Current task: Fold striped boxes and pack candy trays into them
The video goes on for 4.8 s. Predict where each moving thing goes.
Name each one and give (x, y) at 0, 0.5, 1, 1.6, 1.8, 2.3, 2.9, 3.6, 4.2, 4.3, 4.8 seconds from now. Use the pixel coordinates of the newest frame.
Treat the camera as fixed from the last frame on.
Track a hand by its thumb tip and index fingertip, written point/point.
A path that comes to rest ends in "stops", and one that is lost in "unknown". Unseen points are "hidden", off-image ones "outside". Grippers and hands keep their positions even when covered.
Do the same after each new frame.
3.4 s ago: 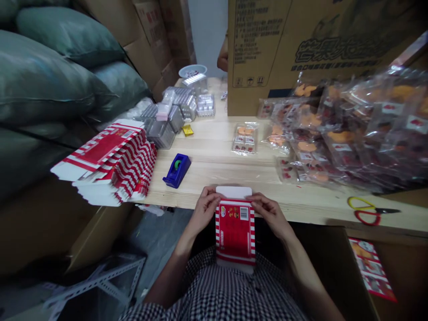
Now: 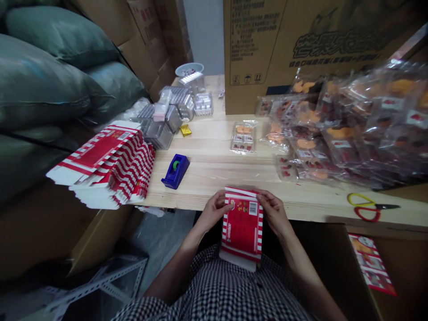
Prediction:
red and white striped box: (241, 227) (242, 241) (241, 241) (243, 243) (242, 243) (242, 242) (241, 242) (243, 245) (245, 211) (244, 213) (239, 242)
left hand: (233, 206)/(233, 194) (227, 210)/(233, 199) (231, 199)/(237, 196) (237, 205)/(233, 204) (245, 204)/(237, 204) (248, 204)/(248, 204) (229, 199)/(233, 198) (227, 213)/(232, 207) (227, 196)/(230, 181) (226, 203)/(228, 187) (225, 211)/(228, 194)
right hand: (258, 196)/(254, 191) (256, 202)/(249, 197) (258, 199)/(247, 194) (258, 204)/(250, 201) (257, 205)/(251, 194) (260, 206)/(252, 198) (260, 207)/(254, 204) (262, 211)/(255, 207) (271, 210)/(268, 208) (272, 215)/(269, 213) (264, 212)/(263, 206)

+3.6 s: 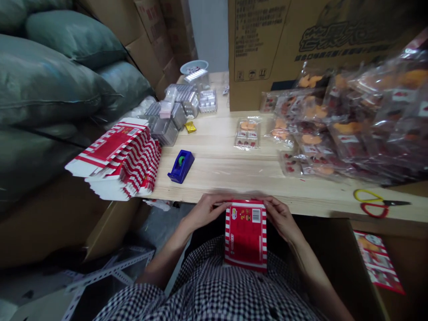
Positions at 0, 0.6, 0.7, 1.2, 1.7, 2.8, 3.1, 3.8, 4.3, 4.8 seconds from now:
red and white striped box: (245, 235) (248, 200) (247, 202) (242, 229) (238, 231) (248, 213) (244, 213) (241, 220) (235, 219) (230, 215)
left hand: (230, 204)/(236, 199) (230, 186)/(233, 172) (229, 192)/(231, 178) (228, 201)/(232, 185) (226, 202)/(229, 194) (226, 209)/(239, 206) (224, 211)/(235, 208) (225, 214)/(235, 212) (218, 197)/(218, 182) (217, 189)/(218, 182)
right hand: (265, 203)/(258, 200) (273, 199)/(270, 197) (274, 204)/(270, 202) (266, 203)/(265, 197) (255, 202)/(253, 198) (255, 211)/(250, 195) (252, 214)/(249, 199) (251, 224)/(243, 213) (262, 204)/(255, 191) (248, 197)/(246, 188)

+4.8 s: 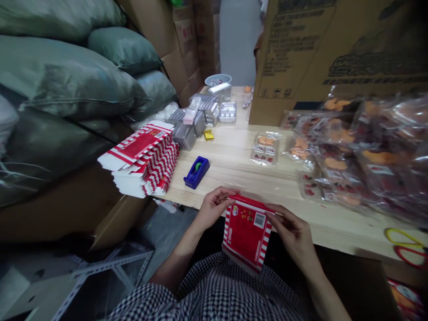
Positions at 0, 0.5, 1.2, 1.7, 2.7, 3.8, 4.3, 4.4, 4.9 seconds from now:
red and white striped box: (247, 233) (249, 233) (246, 229) (254, 229) (257, 233) (258, 223) (268, 197) (270, 208) (265, 210)
left hand: (235, 202)/(236, 195) (196, 178)/(191, 180) (186, 184)/(186, 188) (246, 208)/(237, 189) (248, 207)/(239, 190) (243, 208)/(241, 182) (248, 210)/(260, 203) (250, 218)/(263, 212) (251, 226)/(254, 206)
right hand: (268, 217)/(265, 206) (273, 216)/(271, 208) (270, 215)/(269, 206) (274, 226)/(270, 215) (276, 230)/(271, 218) (298, 205)/(295, 198) (320, 202)/(307, 193) (317, 205)/(307, 195) (272, 218)/(282, 195)

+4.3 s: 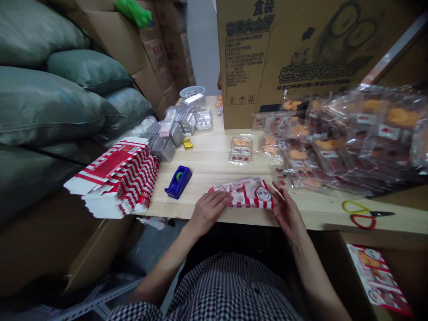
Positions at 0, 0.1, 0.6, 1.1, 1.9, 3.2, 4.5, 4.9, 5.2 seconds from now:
red and white striped box: (242, 193) (245, 203) (244, 207) (242, 201) (244, 202) (240, 202) (251, 204) (244, 202) (244, 201)
clear wrapped candy tray: (241, 150) (241, 150) (241, 150) (241, 150) (241, 154) (195, 183) (190, 199) (198, 202) (202, 202)
left hand: (225, 209)/(234, 200) (229, 216)/(239, 208) (233, 225)/(235, 205) (242, 155)/(228, 146) (238, 155)/(235, 155) (188, 192)/(186, 185) (181, 201)/(181, 195) (194, 203)/(192, 197) (197, 204)/(195, 198)
right hand: (283, 190)/(274, 184) (282, 193)/(275, 186) (251, 213)/(257, 190) (250, 217)/(245, 195) (270, 207)/(275, 191) (243, 211)/(248, 182) (251, 185)/(240, 197) (247, 184)/(244, 179) (233, 211)/(245, 184)

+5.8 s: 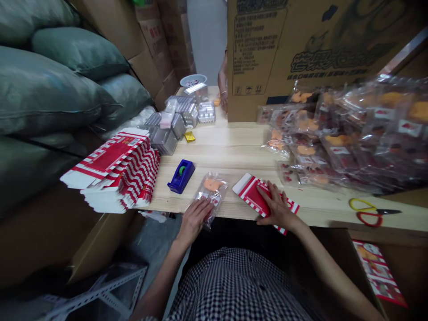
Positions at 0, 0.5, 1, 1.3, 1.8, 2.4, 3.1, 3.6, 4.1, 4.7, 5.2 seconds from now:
red and white striped box: (266, 202) (296, 183) (276, 190) (264, 204) (258, 200) (255, 201) (258, 202) stops
clear wrapped candy tray: (208, 198) (211, 198) (212, 203) (211, 202) (196, 208) (203, 206) (210, 206) (215, 203) (216, 202) (216, 197) (217, 194)
left hand: (210, 213)/(215, 204) (210, 217)/(218, 205) (200, 221)/(185, 213) (208, 213)/(205, 211) (192, 216)/(186, 211) (192, 207)/(191, 202) (203, 205)/(204, 202) (209, 203)/(210, 200) (212, 199)/(212, 197) (230, 191)/(232, 183) (208, 187)/(207, 179)
right hand: (261, 218)/(258, 187) (320, 184)/(300, 177) (270, 207)/(276, 174) (257, 220)/(252, 188) (245, 212)/(246, 186) (249, 214)/(242, 186) (251, 221)/(241, 190) (252, 218)/(242, 189) (251, 218)/(243, 190) (249, 215)/(242, 187) (248, 214)/(242, 187)

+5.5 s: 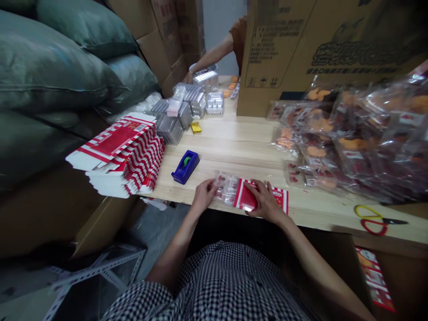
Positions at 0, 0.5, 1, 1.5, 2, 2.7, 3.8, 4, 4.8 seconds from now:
red and white striped box: (260, 198) (260, 197) (261, 198) (261, 198) (269, 188) (288, 177) (264, 178) (265, 180) (261, 184)
left hand: (219, 186)/(219, 181) (227, 188)/(233, 186) (225, 189)/(230, 184) (236, 197)/(245, 191) (237, 177)/(243, 169) (274, 205)/(264, 171) (278, 197)/(290, 182) (286, 197)/(287, 185) (247, 175)/(252, 166)
right hand: (249, 211)/(245, 184) (248, 210)/(246, 183) (248, 210)/(246, 183) (248, 209)/(246, 183) (265, 195)/(267, 168) (291, 184)/(296, 161) (286, 189)/(291, 177) (286, 192)/(293, 180) (282, 182)/(280, 180)

